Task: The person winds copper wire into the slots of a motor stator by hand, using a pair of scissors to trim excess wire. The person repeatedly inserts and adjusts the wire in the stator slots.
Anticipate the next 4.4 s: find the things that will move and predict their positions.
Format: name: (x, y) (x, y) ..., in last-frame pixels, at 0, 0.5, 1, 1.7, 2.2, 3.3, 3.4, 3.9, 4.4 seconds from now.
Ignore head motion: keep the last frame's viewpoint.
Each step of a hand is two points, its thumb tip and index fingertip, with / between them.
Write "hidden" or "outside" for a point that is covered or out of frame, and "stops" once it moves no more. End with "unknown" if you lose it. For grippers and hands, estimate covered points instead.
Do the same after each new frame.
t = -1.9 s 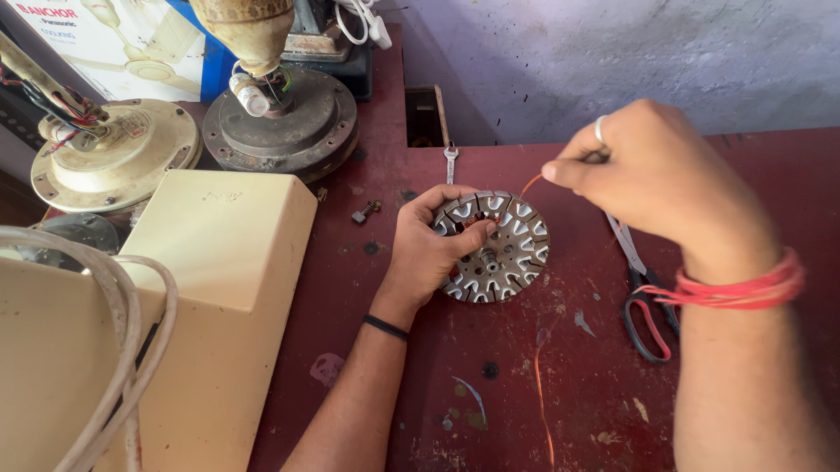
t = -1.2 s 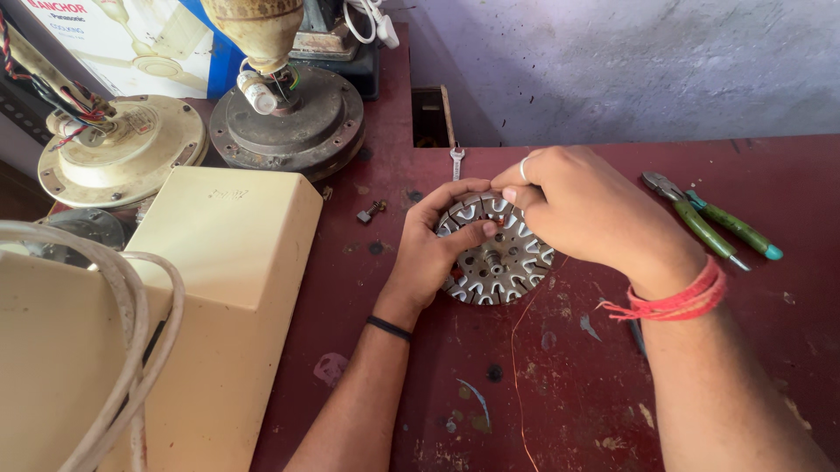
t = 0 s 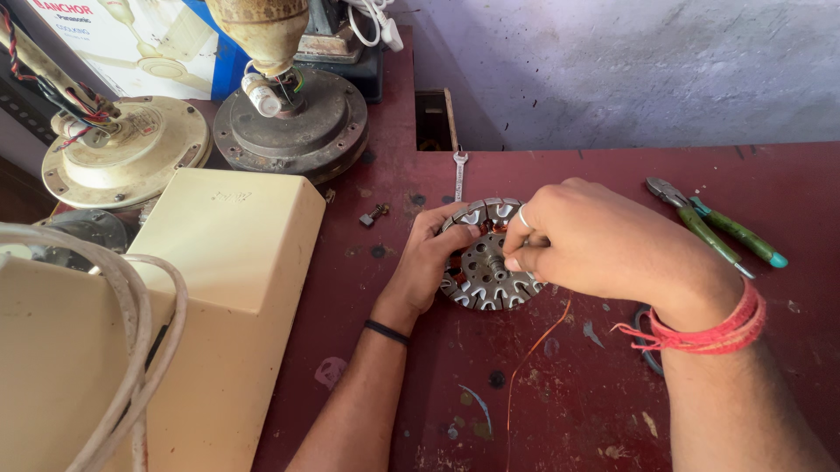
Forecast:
thin copper wire: (528, 355) (481, 345) (435, 334) (464, 363) stops
left hand: (474, 229)/(492, 224) (495, 228)/(497, 207) (501, 241)/(499, 200) (491, 224)/(495, 206) (494, 226)/(493, 216) (497, 232)/(488, 227) stops
right hand: (519, 261)/(518, 261) (460, 359)/(468, 359) outside (517, 232)/(521, 208) (509, 230)/(504, 215) stops

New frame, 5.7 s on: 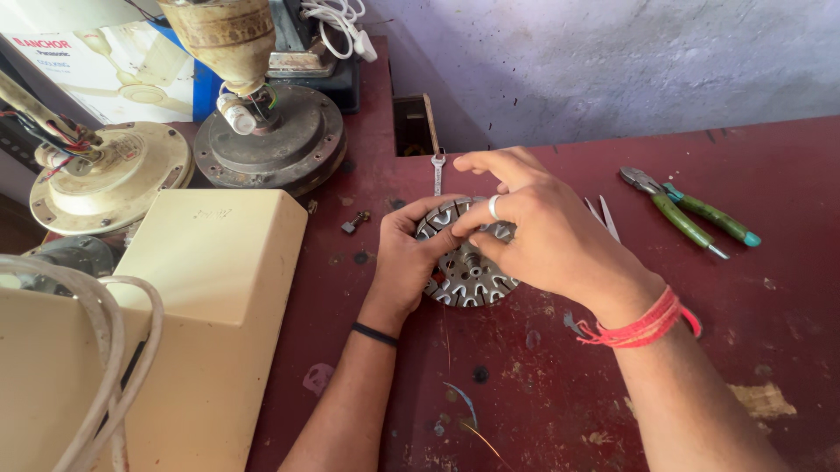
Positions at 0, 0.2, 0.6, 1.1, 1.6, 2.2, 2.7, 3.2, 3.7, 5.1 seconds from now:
round slotted metal motor stator: (470, 254) (463, 260) (456, 266) (466, 253) (476, 252) (474, 253) (474, 256) (476, 254) (471, 258) (480, 251)
thin copper wire: (448, 350) (448, 351) (448, 351) (439, 350) (589, 371) (562, 374) (563, 358) (573, 358) (578, 359) hidden
left hand: (466, 227)/(466, 197) (462, 223)/(469, 203) (463, 223)/(467, 204) (466, 224)/(469, 204) (477, 230)/(474, 205) (477, 234)/(473, 206) (479, 237)/(469, 188) (478, 235)/(467, 202) (472, 231)/(467, 208) (471, 220)/(475, 219)
right hand: (475, 240)/(459, 231) (469, 255)/(452, 247) (476, 256)/(440, 256) (483, 257)/(475, 250) (510, 202)/(509, 195) (494, 187)/(497, 182) (490, 230)/(480, 209) (502, 217)/(481, 187) (469, 246)/(468, 240) (382, 354)/(403, 361)

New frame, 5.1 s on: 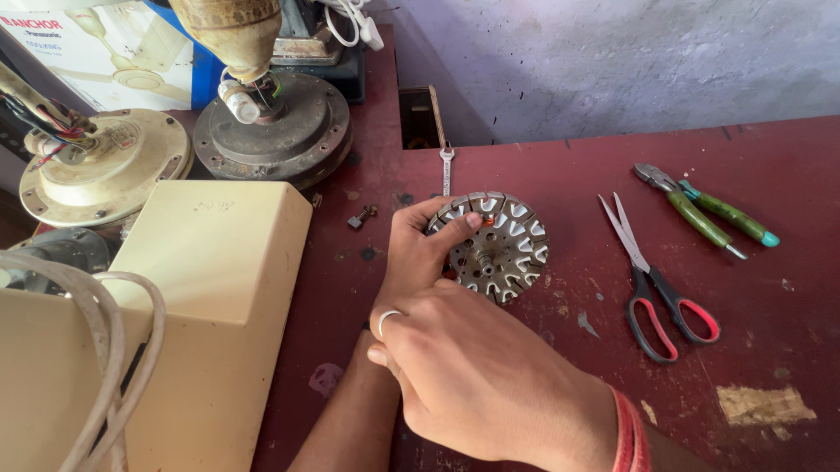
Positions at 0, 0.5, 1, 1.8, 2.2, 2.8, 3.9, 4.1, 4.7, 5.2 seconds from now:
right hand: (389, 355)/(411, 363) (411, 390)/(409, 379) (420, 392)/(486, 383) (507, 209)/(499, 194) (499, 216)/(489, 208) (490, 225)/(482, 214) (491, 228)/(487, 219) (497, 229)/(485, 212) (492, 226)/(484, 216) (496, 221)/(486, 210)

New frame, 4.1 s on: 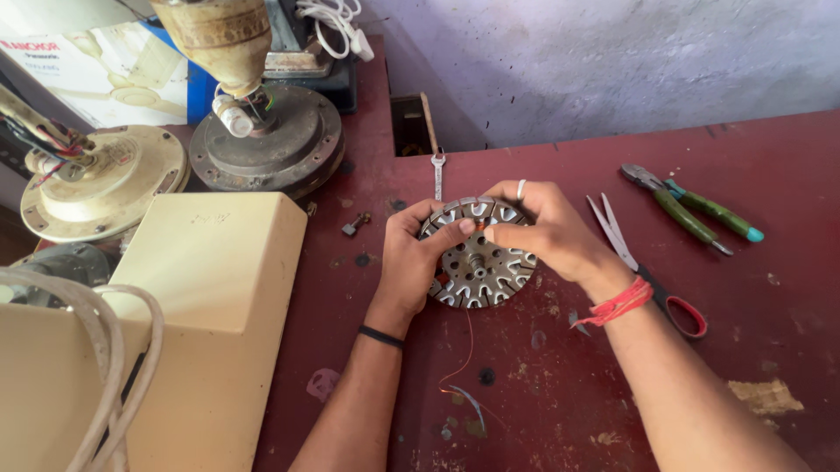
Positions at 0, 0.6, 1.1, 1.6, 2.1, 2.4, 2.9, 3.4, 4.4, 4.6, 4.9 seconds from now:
round slotted metal motor stator: (478, 254) (478, 255) (479, 253) (476, 254) (461, 249) (479, 252) (482, 253) (480, 254) (479, 253) stops
thin copper wire: (470, 350) (479, 352) (479, 352) (468, 349) (426, 380) (589, 339) (581, 320) (480, 364) (458, 363) (458, 372) (466, 372)
left hand: (471, 223)/(465, 224) (475, 227)/(468, 223) (474, 226)/(467, 222) (468, 223)/(474, 201) (475, 227)/(475, 201) (481, 229)/(477, 203) (485, 233)/(479, 204) (484, 233)/(478, 205) (453, 228)/(467, 215) (443, 225)/(466, 214) (451, 219)/(468, 216)
right hand: (488, 231)/(477, 215) (484, 229)/(477, 219) (488, 224)/(478, 213) (500, 213)/(498, 185) (478, 308)/(469, 294) (522, 239)/(511, 227) (505, 179)/(504, 166) (496, 191)/(491, 183) (508, 193)/(517, 192) (476, 252)/(492, 243) (489, 313)/(494, 308)

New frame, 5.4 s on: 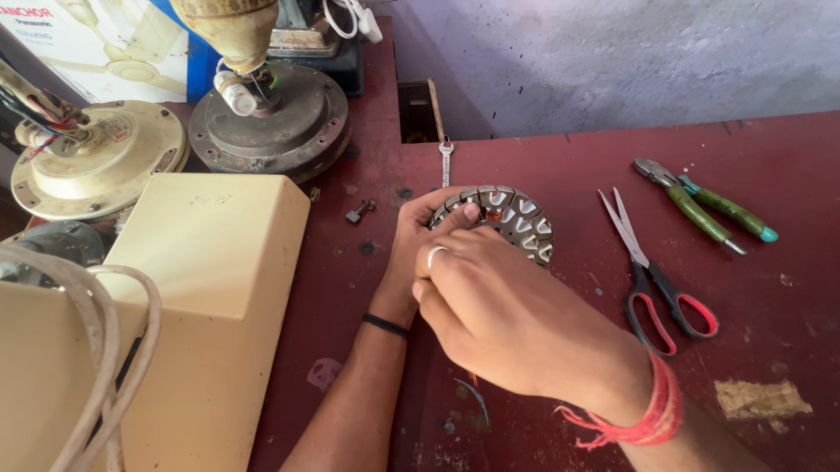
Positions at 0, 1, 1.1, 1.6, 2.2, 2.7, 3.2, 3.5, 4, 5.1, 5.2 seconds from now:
round slotted metal motor stator: (501, 226) (494, 244) (495, 244) (497, 244) (497, 242) (483, 244) (496, 243) stops
thin copper wire: (474, 380) (434, 312) (426, 331) (420, 341) hidden hidden (544, 342) (500, 333) (514, 346) (466, 354) (480, 329)
left hand: (475, 203)/(485, 200) (484, 205)/(486, 202) (484, 205)/(487, 201) (489, 206)/(491, 208) (484, 205)/(491, 201) (478, 205)/(486, 202) (500, 219)/(495, 206) (502, 222)/(496, 205) (506, 227)/(496, 206) (502, 227)/(484, 162) (504, 227)/(484, 160)
right hand: (425, 293)/(449, 303) (357, 465)/(382, 450) outside/(360, 466) outside/(346, 471) (515, 438)/(530, 414) (498, 246)/(479, 226) (536, 194)/(529, 184) (526, 174)/(528, 166) (512, 168)/(523, 166) (499, 217)/(494, 168) (508, 214)/(505, 169)

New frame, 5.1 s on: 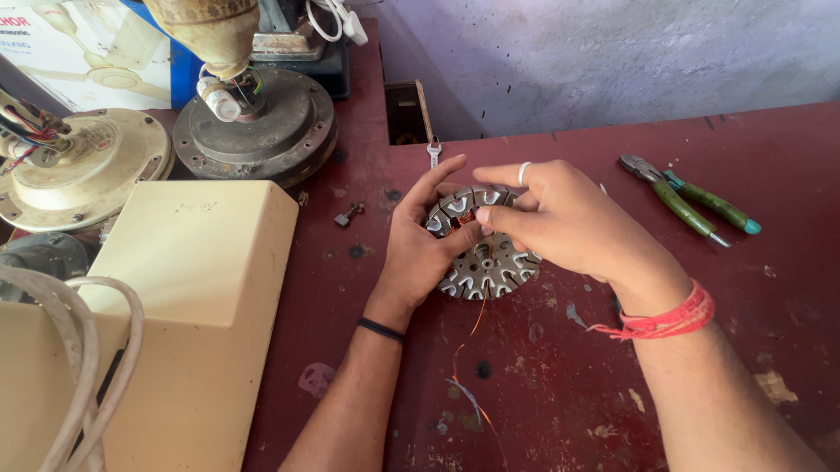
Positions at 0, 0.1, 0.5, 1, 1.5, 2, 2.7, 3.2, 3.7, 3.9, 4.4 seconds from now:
round slotted metal motor stator: (483, 248) (482, 246) (487, 246) (484, 247) (483, 245) (479, 243) (475, 244) (491, 231) (495, 234) (495, 238) (489, 244)
thin copper wire: (457, 357) (471, 330) (474, 350) (496, 346) (544, 350) (539, 346) (521, 360) (469, 396) (496, 426) (509, 441) (471, 246)
left hand: (491, 228)/(470, 163) (493, 228)/(471, 161) (495, 230)/(477, 163) (497, 230)/(485, 177) (476, 221)/(478, 207) (463, 217)/(468, 215) (464, 217)/(471, 216) (472, 216)/(476, 208) (466, 214)/(462, 198) (473, 215)/(473, 204) (477, 215)/(480, 203)
right hand: (486, 218)/(481, 169) (495, 215)/(491, 170) (505, 216)/(505, 205) (495, 202)/(482, 193) (513, 244)/(505, 247) (497, 235)/(496, 230) (500, 252)/(494, 249) (455, 308)/(465, 313) (405, 301)/(426, 306) (394, 298)/(409, 300) (404, 339)/(399, 333)

